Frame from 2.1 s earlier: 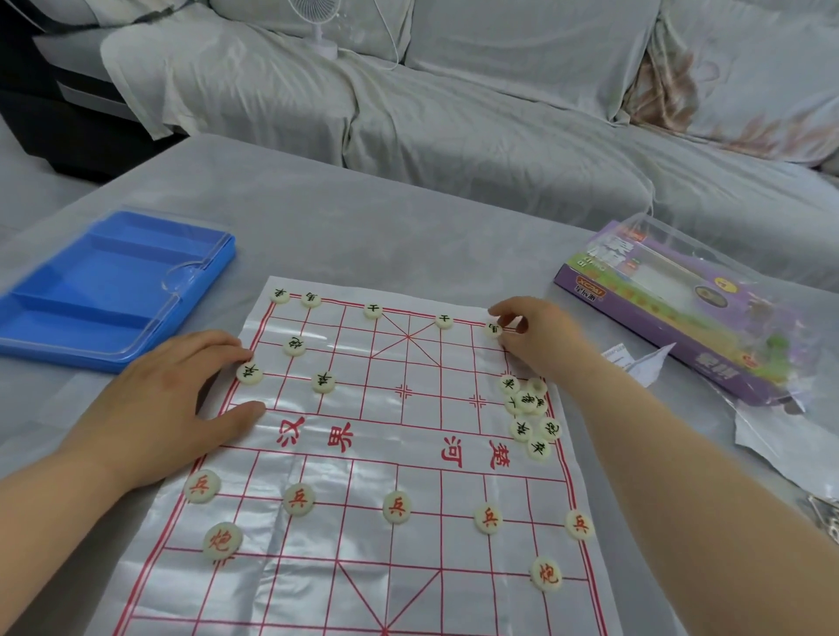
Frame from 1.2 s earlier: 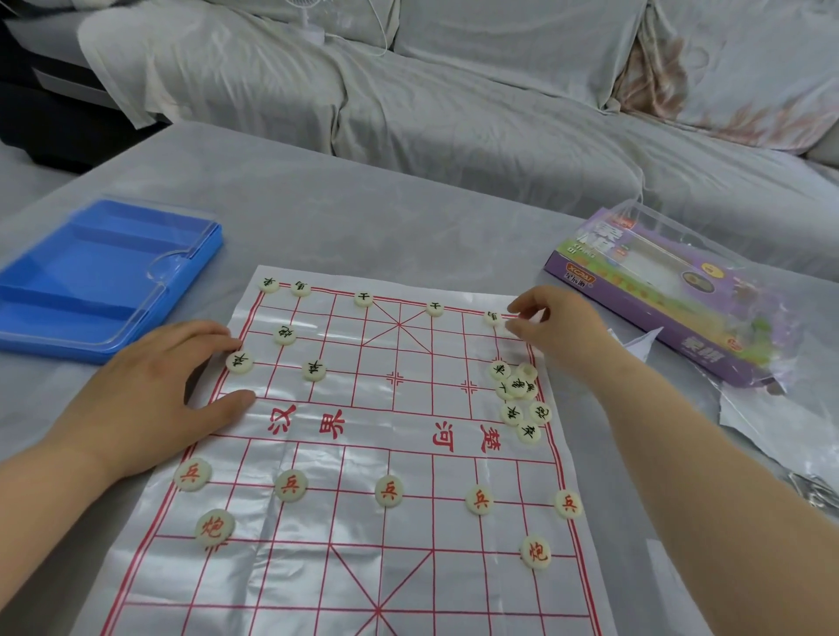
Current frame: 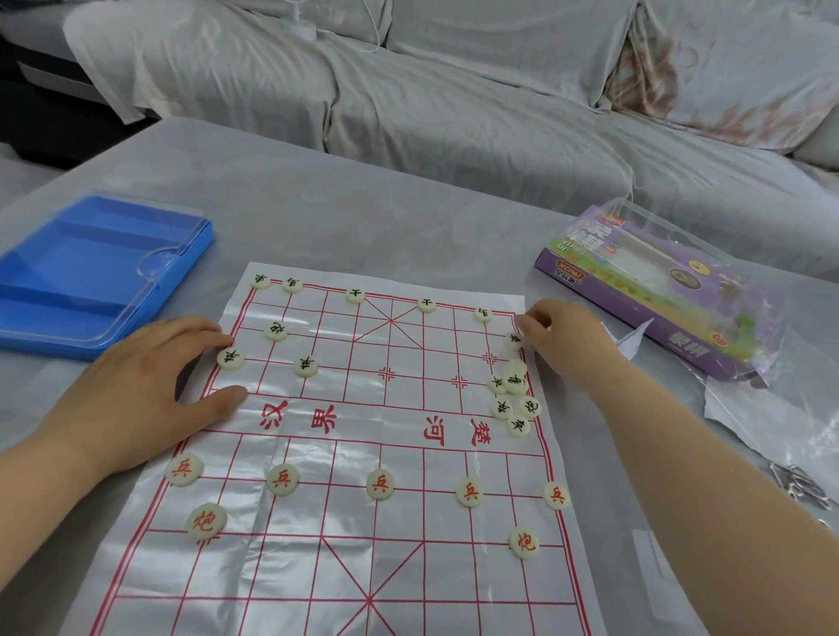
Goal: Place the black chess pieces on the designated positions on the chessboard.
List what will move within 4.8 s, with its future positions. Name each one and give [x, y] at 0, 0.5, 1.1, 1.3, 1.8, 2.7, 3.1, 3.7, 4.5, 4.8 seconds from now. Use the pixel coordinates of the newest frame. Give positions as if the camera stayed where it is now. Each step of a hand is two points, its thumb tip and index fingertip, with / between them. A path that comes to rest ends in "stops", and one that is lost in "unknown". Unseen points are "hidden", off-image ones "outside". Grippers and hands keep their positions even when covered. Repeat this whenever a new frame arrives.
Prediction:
black chariot chess piece: [516, 338] [515, 332] [514, 318] stops
black elephant chess piece: [514, 382] [514, 382] [514, 382] [514, 382] [511, 379] [449, 304] stops
black soldier chess piece: [498, 384] [498, 384] [498, 384] [498, 384] [498, 384] [498, 384] [498, 384] [498, 384] [495, 357] [413, 353]
right hand: [516, 312]/[517, 323] [505, 329]/[511, 320] [507, 315]/[516, 305] [519, 311]/[522, 295] [497, 378]/[493, 350] [452, 303]/[438, 290] [449, 305]/[451, 286] [471, 306]/[461, 290] [483, 356]/[482, 341] [401, 350]/[405, 332]

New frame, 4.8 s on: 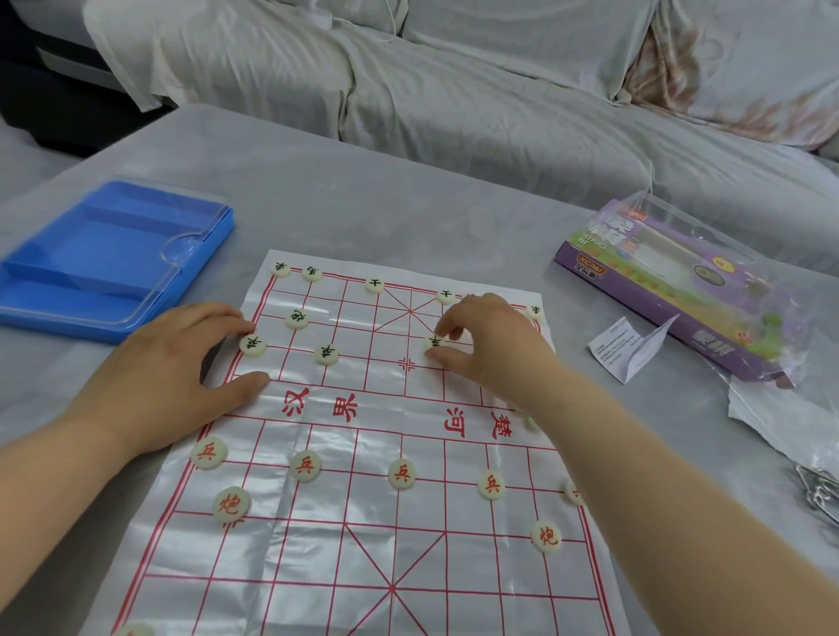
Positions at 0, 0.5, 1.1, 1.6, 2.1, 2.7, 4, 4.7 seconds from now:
black soldier chess piece: [434, 344] [424, 346] [405, 324] [397, 327] [376, 363] stops
black soldier chess piece: [522, 400] [522, 400] [522, 400] [522, 400] [522, 400] [522, 400] [421, 360] [482, 360]
right hand: [422, 340]/[425, 323] [415, 348]/[411, 327] [395, 319]/[391, 305] [386, 328]/[377, 310] [360, 362]/[355, 341] [504, 364]/[496, 345] [404, 359]/[398, 340] [470, 359]/[459, 335]

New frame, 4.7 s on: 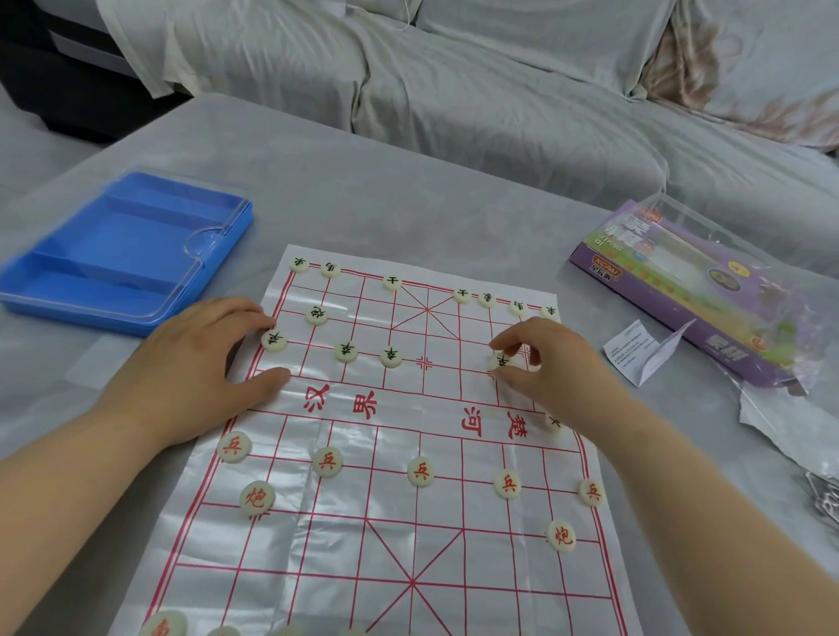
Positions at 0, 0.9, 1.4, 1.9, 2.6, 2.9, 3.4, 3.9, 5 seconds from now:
black soldier chess piece: [391, 355] [397, 352] [429, 360] stops
black cannon chess piece: [565, 403] [565, 403] [565, 403] [565, 403] [568, 399] [565, 391] [539, 343] [529, 351] [523, 350]
left hand: [297, 369]/[283, 305] [298, 368]/[286, 303] [296, 371]/[281, 308] [293, 372]/[278, 310] [291, 373]/[278, 311] [294, 372]/[279, 310] [292, 374]/[278, 313] [290, 373]/[278, 311] [292, 376]/[273, 322]
right hand: [488, 360]/[477, 336] [381, 353]/[378, 332] [416, 359]/[413, 339] [538, 362]/[530, 340] [547, 396]/[558, 388] [538, 388]/[560, 389] [527, 342]/[528, 329] [523, 349]/[516, 321] [540, 412]/[548, 396]

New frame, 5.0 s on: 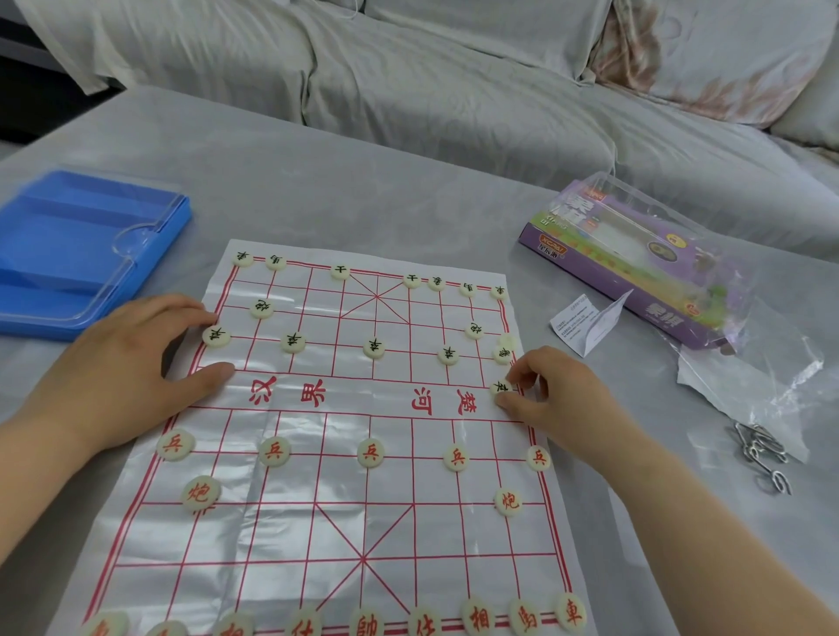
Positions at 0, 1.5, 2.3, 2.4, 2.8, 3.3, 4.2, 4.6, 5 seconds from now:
black soldier chess piece: [502, 389] [512, 366] [513, 354] stops
black elephant chess piece: [505, 354] [505, 354] [497, 307] [467, 299] [364, 295] [349, 291] [302, 259] [308, 265] [308, 265]
black general chess piece: [507, 341] [507, 341] [507, 341] [507, 341] [507, 341] [507, 341] [507, 341] [506, 332] [506, 323]
left hand: [234, 370]/[217, 318] [229, 375]/[219, 323] [233, 369]/[217, 313] [235, 369]/[221, 310] [241, 367]/[223, 304] [234, 363]/[226, 303] [241, 352]/[230, 287] [240, 355]/[227, 289] [234, 370]/[222, 307]
right hand: [488, 388]/[496, 372] [498, 364]/[491, 347] [483, 312]/[489, 299] [457, 299]/[464, 287] [353, 299]/[369, 280] [346, 294]/[349, 279] [302, 260]/[294, 236] [395, 249]/[380, 240] [510, 323]/[501, 312]

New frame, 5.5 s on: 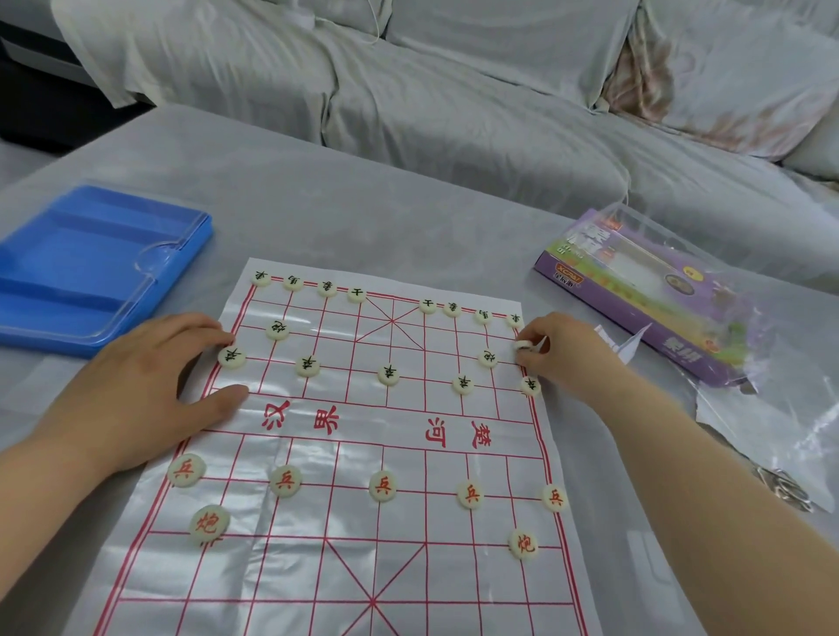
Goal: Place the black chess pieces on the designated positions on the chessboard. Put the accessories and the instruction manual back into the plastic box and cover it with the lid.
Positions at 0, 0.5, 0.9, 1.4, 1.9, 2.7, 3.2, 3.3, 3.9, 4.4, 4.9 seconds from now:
black general chess piece: [524, 345] [437, 330] [423, 344] [424, 339] [391, 296] stops
left hand: [252, 397]/[236, 333] [258, 393]/[241, 327] [257, 390]/[244, 320] [259, 384]/[247, 317] [259, 382]/[247, 313] [265, 382]/[247, 314] [258, 380]/[248, 311] [259, 382]/[247, 309] [257, 382]/[229, 298] [209, 351]/[211, 337] [13, 351]/outside
right hand: [510, 348]/[510, 336] [427, 328]/[426, 323] [440, 313]/[422, 306] [413, 338]/[407, 324] [386, 295]/[380, 284] [353, 290]/[353, 264] [385, 293]/[386, 280] [387, 294]/[389, 281] [434, 294]/[434, 276] [568, 505]/[559, 477] [612, 554]/[589, 523]

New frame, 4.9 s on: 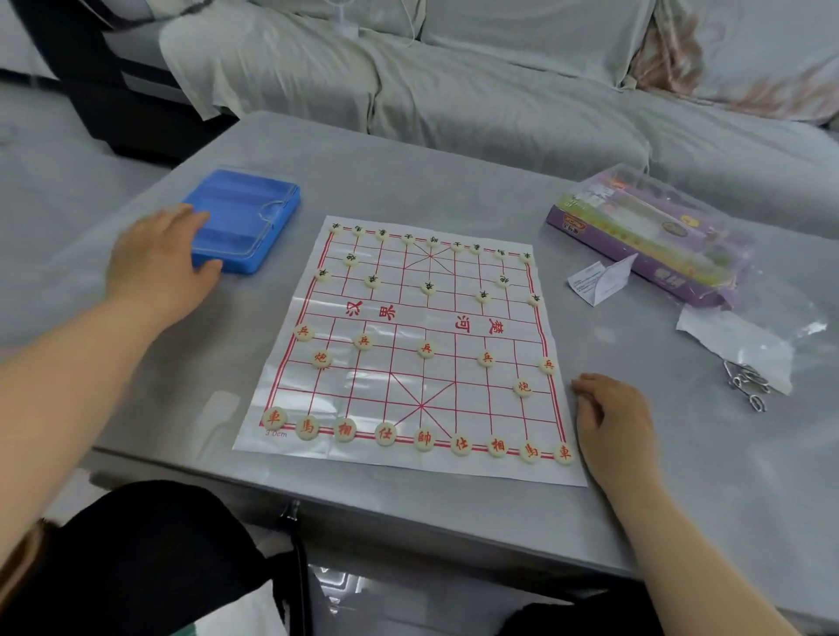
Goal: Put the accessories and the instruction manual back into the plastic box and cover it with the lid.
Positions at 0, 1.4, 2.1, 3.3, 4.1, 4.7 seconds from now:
blue plastic box with clear lid: [236, 219] [236, 219] [226, 218] [208, 179] [677, 403] [709, 434]
left hand: [208, 257]/[194, 211] [272, 317]/[266, 274] [255, 249]/[227, 231] [164, 206]/[136, 178] [654, 435]/[624, 359] [758, 505]/[713, 394]
right hand: [584, 395]/[572, 384] [581, 390]/[576, 381] [575, 390]/[571, 381] [233, 208]/[261, 182] [737, 436]/[760, 390] [788, 450]/[794, 432]

